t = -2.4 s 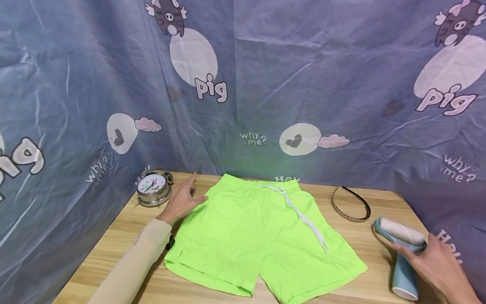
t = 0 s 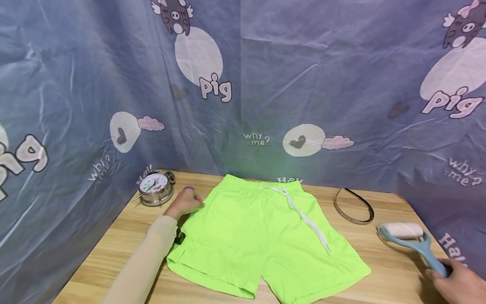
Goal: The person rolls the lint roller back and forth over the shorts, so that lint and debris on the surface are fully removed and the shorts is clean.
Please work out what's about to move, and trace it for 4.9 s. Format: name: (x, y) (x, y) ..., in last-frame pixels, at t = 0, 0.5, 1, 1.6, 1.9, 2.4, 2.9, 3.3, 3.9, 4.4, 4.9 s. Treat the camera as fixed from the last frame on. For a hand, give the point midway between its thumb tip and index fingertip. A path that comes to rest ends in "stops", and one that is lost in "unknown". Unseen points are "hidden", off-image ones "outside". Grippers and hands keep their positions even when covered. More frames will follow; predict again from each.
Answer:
blue lint roller: (416, 244) (410, 216) (340, 168) (253, 164) (234, 169) (230, 180) (230, 186) (231, 186) (233, 186) (236, 186) (242, 186)
right hand: (450, 275) (440, 233) (366, 180) (273, 168) (252, 173) (246, 185) (246, 191) (246, 191) (247, 189) (252, 189) (259, 189)

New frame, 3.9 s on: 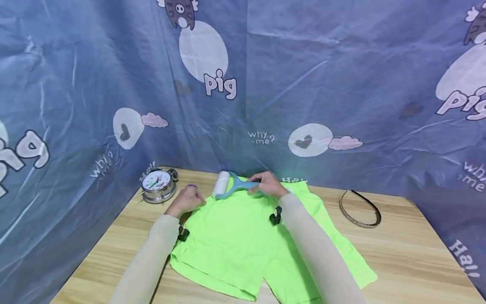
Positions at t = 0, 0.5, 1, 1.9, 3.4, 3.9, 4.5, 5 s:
blue lint roller: (236, 185) (240, 185) (246, 185) (259, 186) (279, 189) (283, 190) (289, 190) (297, 190)
right hand: (251, 189) (256, 189) (263, 189) (276, 191) (298, 191) (302, 193) (309, 193) (317, 193)

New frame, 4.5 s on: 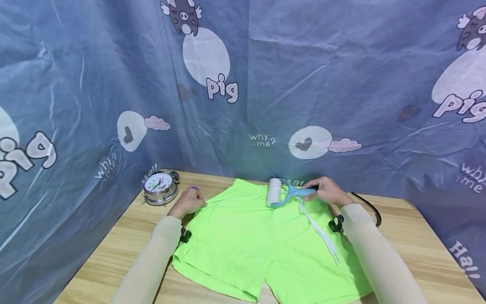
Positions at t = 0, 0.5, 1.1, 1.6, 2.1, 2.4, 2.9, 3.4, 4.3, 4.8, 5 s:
blue lint roller: (289, 192) (298, 192) (308, 192) (312, 193) (317, 193) (320, 194) (325, 196) (330, 198) (340, 201) stops
right hand: (309, 195) (318, 195) (329, 197) (333, 198) (337, 198) (339, 199) (346, 202) (351, 205) (364, 208) (368, 208) (367, 205)

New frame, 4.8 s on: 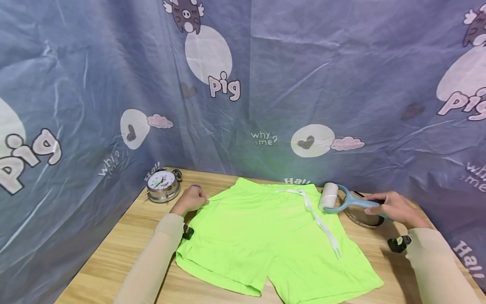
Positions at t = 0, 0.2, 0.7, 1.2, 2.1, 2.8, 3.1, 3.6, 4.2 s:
blue lint roller: (347, 200) (346, 198) (322, 181) (244, 190) (225, 211) (228, 212) (233, 213) (247, 216) (254, 217)
left hand: (207, 204) (209, 204) (203, 217) (201, 221) stops
right hand: (371, 207) (369, 204) (344, 188) (262, 194) (243, 215) (247, 220) (252, 220) (266, 223) (272, 226)

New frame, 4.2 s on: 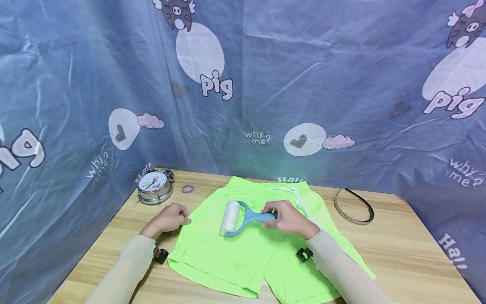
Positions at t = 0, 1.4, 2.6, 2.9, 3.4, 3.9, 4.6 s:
blue lint roller: (248, 217) (273, 221) (295, 223) (297, 223) (302, 223) (315, 223) (331, 227)
right hand: (267, 225) (294, 228) (318, 230) (319, 230) (325, 231) (339, 231) (355, 236)

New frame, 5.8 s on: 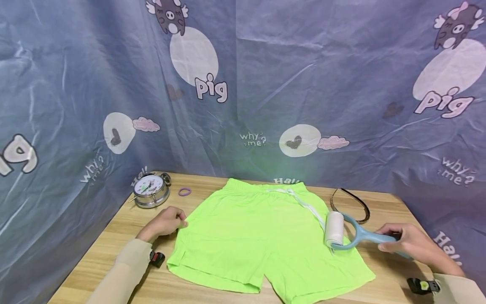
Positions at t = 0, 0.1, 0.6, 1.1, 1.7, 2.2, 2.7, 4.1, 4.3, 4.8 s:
blue lint roller: (358, 235) (360, 236) (366, 238) (365, 237) (295, 204) (215, 230) (204, 243) (212, 249) (217, 251) (233, 254)
left hand: (188, 227) (188, 227) (188, 227) (189, 227) (186, 235) (180, 248) stops
right hand: (384, 244) (387, 246) (394, 248) (392, 245) (318, 212) (236, 236) (223, 250) (232, 263) (237, 264) (254, 267)

